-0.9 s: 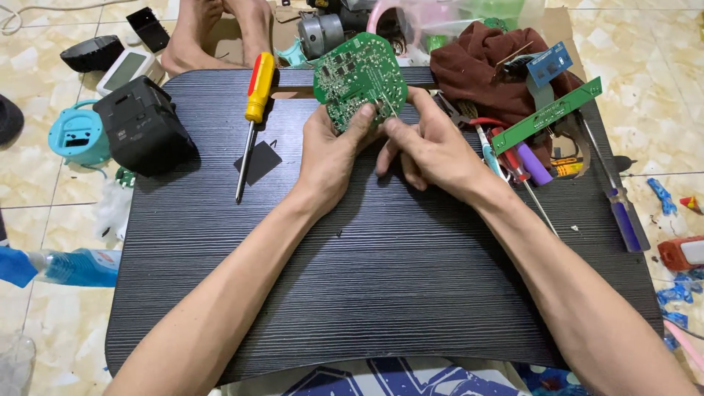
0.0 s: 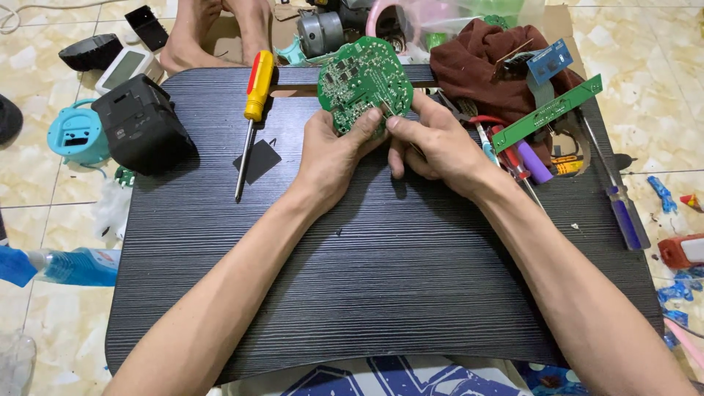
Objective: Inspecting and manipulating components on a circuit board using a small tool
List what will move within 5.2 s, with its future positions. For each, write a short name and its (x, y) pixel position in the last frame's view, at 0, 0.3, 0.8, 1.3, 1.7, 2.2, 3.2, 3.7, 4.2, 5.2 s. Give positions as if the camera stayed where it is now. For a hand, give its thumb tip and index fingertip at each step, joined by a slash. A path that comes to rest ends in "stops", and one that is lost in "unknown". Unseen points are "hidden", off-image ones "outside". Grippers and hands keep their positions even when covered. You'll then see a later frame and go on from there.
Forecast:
right hand: (392, 119)/(382, 98) (395, 119)/(382, 97) (389, 117)/(378, 102) (389, 116)/(377, 103) (390, 113)/(377, 100) (389, 113)/(376, 103) (388, 115)/(377, 113) (388, 115)/(377, 108) (389, 116)/(377, 110) (390, 118)/(400, 128)

